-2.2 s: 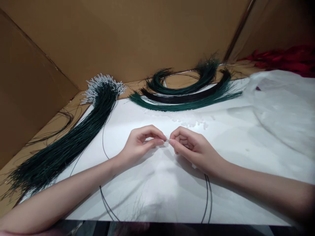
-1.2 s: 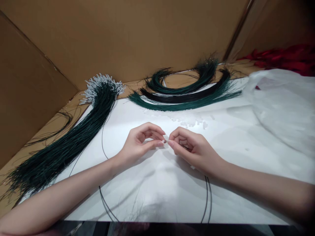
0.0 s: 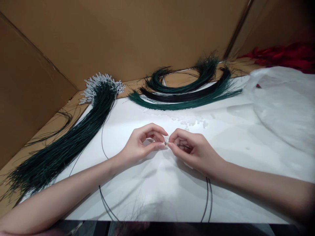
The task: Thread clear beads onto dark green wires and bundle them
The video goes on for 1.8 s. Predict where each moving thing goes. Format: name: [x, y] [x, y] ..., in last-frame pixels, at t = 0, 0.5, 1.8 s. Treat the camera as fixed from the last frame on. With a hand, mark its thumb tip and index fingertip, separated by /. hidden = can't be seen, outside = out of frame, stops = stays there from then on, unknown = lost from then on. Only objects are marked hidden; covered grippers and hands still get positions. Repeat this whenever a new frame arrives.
right hand: [171, 145]/[173, 149] [170, 146]/[172, 150] [169, 144]/[171, 143]

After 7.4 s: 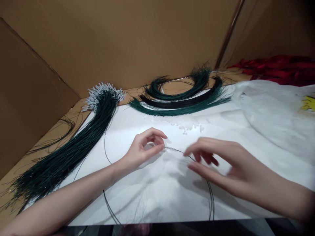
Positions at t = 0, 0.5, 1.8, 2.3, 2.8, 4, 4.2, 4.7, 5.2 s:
dark green wire strands: [211, 195] [211, 194] [213, 190] [212, 188] stops
small clear bead: hidden hidden hidden [170, 119] [166, 137] [167, 141] [167, 142] [168, 143] [168, 145]
left hand: [164, 147]/[165, 139] [164, 145]/[164, 138] [174, 121]/[174, 124] [169, 120]/[169, 122] [164, 138]/[167, 140] [168, 140]/[166, 140] [169, 141]/[167, 141] [167, 141]/[167, 142] [169, 144]/[166, 143]
right hand: [187, 161]/[184, 155] [167, 147]/[170, 151] [171, 148]/[172, 152] [172, 146]/[173, 150] [172, 142]/[172, 147] [172, 144]/[173, 148] [173, 146]/[173, 150] stops

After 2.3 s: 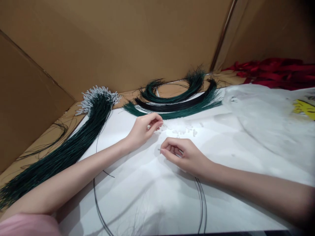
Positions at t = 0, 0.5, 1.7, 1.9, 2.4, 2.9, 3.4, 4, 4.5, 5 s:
small clear bead: [162, 123] [158, 142] [158, 146] [158, 148] [159, 149] [159, 150] stops
left hand: [161, 124]/[161, 127] [155, 143]/[158, 145] [158, 145]/[158, 145] [159, 146]/[158, 146] [158, 147]/[158, 147] [160, 150]/[158, 149] [160, 151]/[158, 149] [160, 151]/[158, 148] [160, 152]/[158, 147] [160, 154]/[158, 146]

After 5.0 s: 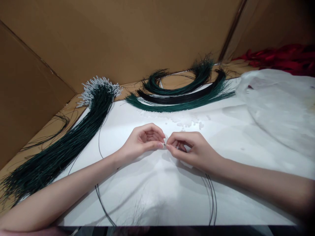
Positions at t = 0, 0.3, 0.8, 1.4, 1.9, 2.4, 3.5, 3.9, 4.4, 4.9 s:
small clear bead: hidden hidden hidden hidden hidden [168, 123] [165, 140] stops
left hand: [165, 147]/[163, 138] [166, 146]/[164, 138] [166, 142]/[165, 138] [166, 144]/[165, 138] [165, 143]/[165, 139] [169, 123]/[166, 124] [166, 140]/[165, 139] [166, 142]/[165, 139] [166, 144]/[165, 137] [167, 145]/[166, 140]
right hand: [170, 148]/[169, 153] [169, 146]/[169, 151] [167, 145]/[170, 144] [167, 147]/[169, 147] [170, 146]/[169, 146] [171, 146]/[171, 147] stops

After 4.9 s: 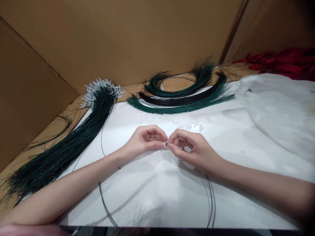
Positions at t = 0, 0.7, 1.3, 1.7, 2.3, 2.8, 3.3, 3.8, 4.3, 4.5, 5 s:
left hand: [167, 147]/[166, 141] [167, 147]/[164, 143] [166, 148]/[164, 141] [166, 148]/[163, 141] [166, 148]/[164, 141] [167, 148]/[164, 142] [166, 150]/[165, 143] [167, 149]/[167, 133] stops

